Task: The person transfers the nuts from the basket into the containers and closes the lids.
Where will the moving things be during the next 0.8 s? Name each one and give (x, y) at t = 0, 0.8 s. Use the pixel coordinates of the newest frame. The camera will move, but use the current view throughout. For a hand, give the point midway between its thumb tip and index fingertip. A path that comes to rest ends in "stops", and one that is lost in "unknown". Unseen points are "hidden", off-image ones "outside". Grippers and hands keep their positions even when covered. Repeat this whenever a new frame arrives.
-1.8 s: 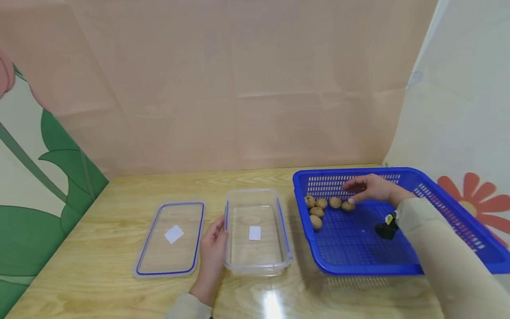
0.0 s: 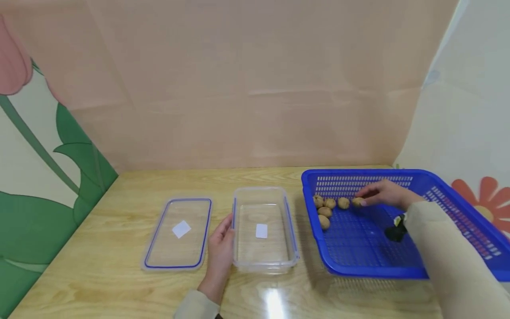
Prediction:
brown walnut: (358, 202) (343, 185)
right hand: (369, 201) (353, 184)

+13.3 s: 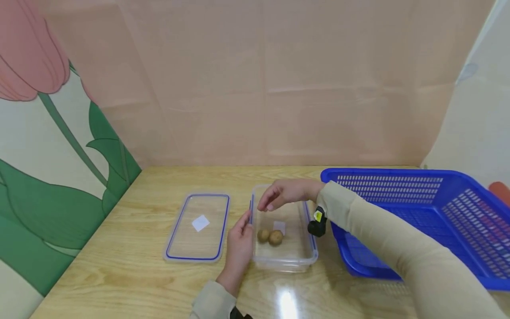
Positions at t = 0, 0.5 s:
right hand: (273, 210) (290, 195)

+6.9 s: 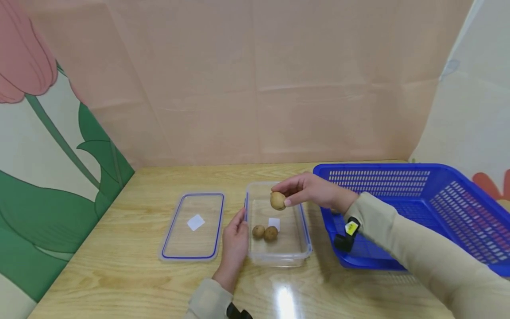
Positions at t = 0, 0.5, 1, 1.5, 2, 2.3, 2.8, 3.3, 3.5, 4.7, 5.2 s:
light brown walnut: (278, 200) (263, 210) (259, 216) (266, 248) stops
brown walnut: (342, 198) (342, 198) (342, 198) (342, 198) (342, 198) (342, 198) (342, 198) (342, 198) (342, 196) (315, 172) (295, 177)
right hand: (287, 197) (274, 207) (269, 216) (272, 210) (297, 188) (330, 178) (349, 191) (351, 202) (350, 199) (325, 174) (305, 179)

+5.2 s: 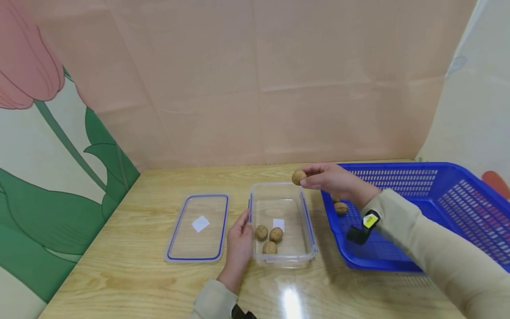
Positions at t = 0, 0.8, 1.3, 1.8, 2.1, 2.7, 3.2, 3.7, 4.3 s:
brown walnut: (299, 177) (272, 204) (269, 219) (263, 243) stops
right hand: (309, 179) (281, 206) (278, 221) (280, 215) (283, 203) (308, 187) (329, 183) (347, 182) (354, 196)

